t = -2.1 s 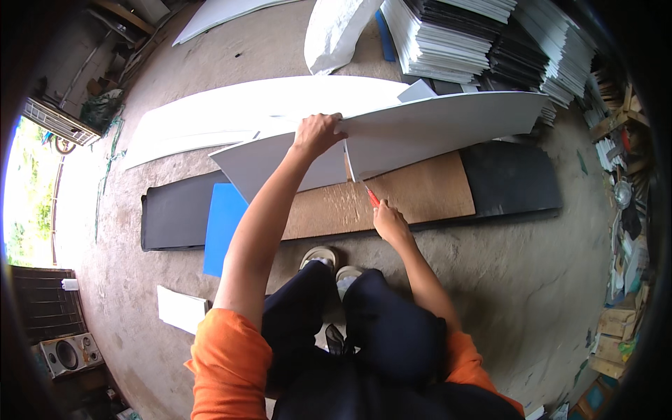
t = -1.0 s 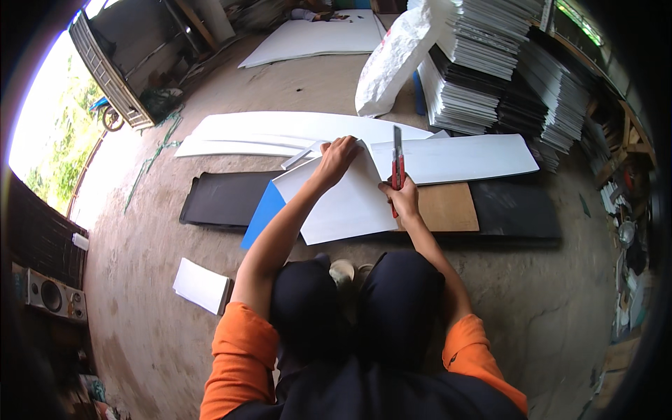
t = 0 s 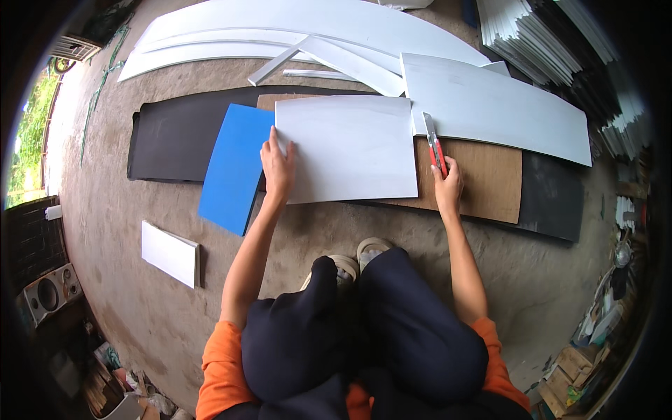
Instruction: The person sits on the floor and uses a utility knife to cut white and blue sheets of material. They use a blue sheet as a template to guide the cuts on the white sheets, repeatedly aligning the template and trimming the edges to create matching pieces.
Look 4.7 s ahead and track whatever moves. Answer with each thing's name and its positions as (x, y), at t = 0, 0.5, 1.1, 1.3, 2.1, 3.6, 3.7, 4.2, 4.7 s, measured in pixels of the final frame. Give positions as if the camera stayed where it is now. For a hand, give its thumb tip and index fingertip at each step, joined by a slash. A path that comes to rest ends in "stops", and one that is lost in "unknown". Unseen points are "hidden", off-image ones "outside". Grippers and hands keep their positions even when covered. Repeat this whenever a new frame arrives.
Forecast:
red utility knife: (436, 150) (441, 177) stops
blue template sheet: (235, 168) (236, 170) (211, 161) (311, 150) (345, 166) (343, 144) (343, 141) (349, 149) (337, 133)
short white foam board piece: (346, 148) (306, 156) (269, 211) (269, 211) (332, 129) (332, 132) (332, 136) (340, 142) (436, 303)
left hand: (290, 145)/(271, 128) (222, 210)/(200, 217) (176, 211)/(163, 201) (243, 177)/(228, 159) (292, 178)/(269, 161) (279, 155)/(260, 139) (278, 154)/(254, 138) (284, 162)/(265, 147) (278, 117)/(268, 79)
right hand: (433, 166)/(446, 156) (296, 141)/(289, 118) (289, 96)/(290, 70) (394, 112)/(399, 91) (400, 141)/(415, 128) (406, 140)/(424, 118) (410, 141)/(431, 117) (410, 149)/(423, 124) (423, 150)/(435, 131)

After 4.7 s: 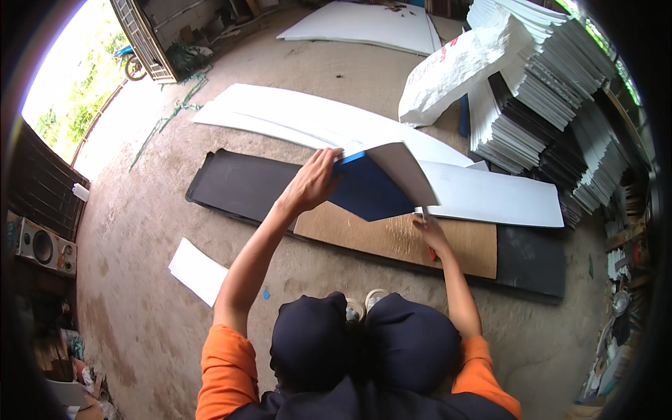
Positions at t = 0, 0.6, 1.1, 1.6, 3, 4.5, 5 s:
blue template sheet: (368, 189) (363, 203) (358, 195) (349, 209) (348, 220) (346, 222) (348, 232)
short white foam board piece: (401, 172) (399, 202) (382, 186) (385, 210) (373, 200) (377, 203) (376, 208)
left hand: (340, 175)/(340, 154) (364, 178)/(371, 165) (334, 194)/(311, 170) (334, 195)/(327, 187) (330, 223)/(319, 202) (356, 219)/(349, 194) (350, 200)/(336, 182)
right hand: (415, 220)/(424, 210) (388, 185)/(387, 163) (390, 182)/(388, 164) (389, 168)/(394, 150) (370, 227)/(379, 206) (366, 229)/(370, 207) (367, 238)/(370, 216)

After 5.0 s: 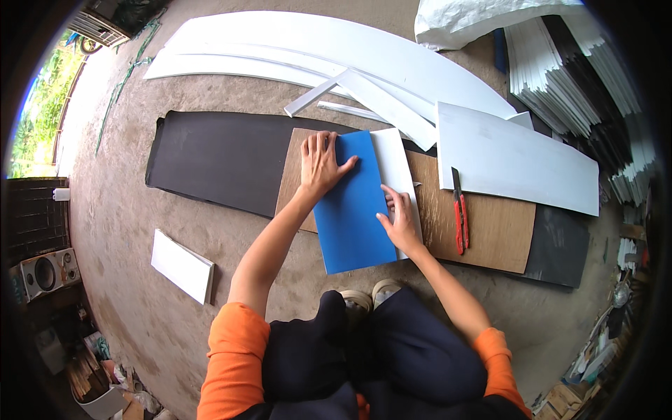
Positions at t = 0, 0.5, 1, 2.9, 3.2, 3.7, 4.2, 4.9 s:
red utility knife: (460, 214) (454, 195) (491, 191) (430, 187) (395, 165) (377, 149) (375, 146) (399, 239)
blue template sheet: (353, 203) (350, 207) (353, 218) (353, 218) (352, 208) stops
short white foam board piece: (393, 173) (399, 200) (403, 209) (403, 209) (398, 205) (401, 216) (401, 219) (397, 186)
left hand: (355, 159)/(333, 133) (378, 183)/(375, 161) (431, 230)/(417, 184) (370, 191)/(358, 146) (371, 216)/(366, 164) (369, 222)/(367, 165) (371, 231)/(367, 164) (370, 224)/(366, 161)
right hand: (379, 215)/(384, 185) (449, 210)/(470, 195) (474, 223)/(503, 204) (427, 206)/(433, 194) (396, 176)/(404, 172) (378, 157)/(387, 155) (375, 154)/(384, 153) (400, 243)/(405, 242)

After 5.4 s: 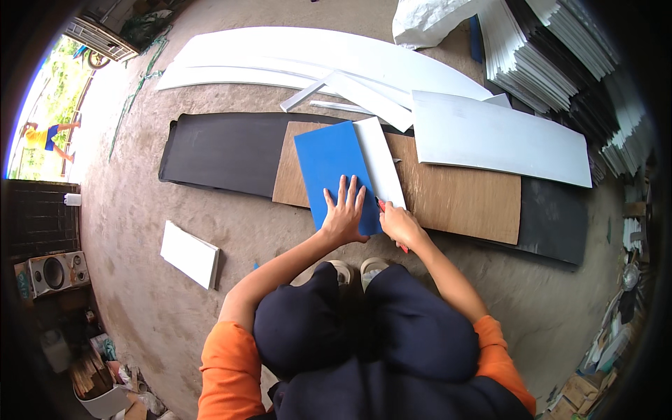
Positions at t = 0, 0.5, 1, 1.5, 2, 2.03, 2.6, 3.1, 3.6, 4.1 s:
red utility knife: (385, 213) (384, 207) (386, 203) (387, 218) (387, 157) (383, 145) (355, 119) (365, 146) (381, 183) (378, 175)
blue template sheet: (337, 178) (337, 176) (338, 162) (337, 162) (334, 165) (337, 165) (335, 165) (335, 168) (340, 161) (335, 157)
short white foam board piece: (380, 164) (379, 160) (378, 151) (377, 156) (374, 157) (377, 160) (381, 177) (382, 178) (377, 144) (373, 137)
left hand: (365, 239)/(362, 187) (363, 235)/(361, 183) (363, 221)/(359, 168) (362, 220)/(358, 167) (346, 192)/(349, 149) (346, 189)/(347, 145) (350, 202)/(346, 144) (352, 201)/(348, 143) (364, 217)/(362, 177) (362, 213)/(362, 175)
right hand: (383, 214)/(390, 213) (382, 210)/(389, 210) (385, 206)/(392, 205) (388, 227)/(395, 223) (388, 168)/(396, 166) (384, 155)/(392, 154) (354, 125)/(363, 126) (368, 150)/(373, 150) (385, 187)/(388, 186) (380, 176)/(385, 180)

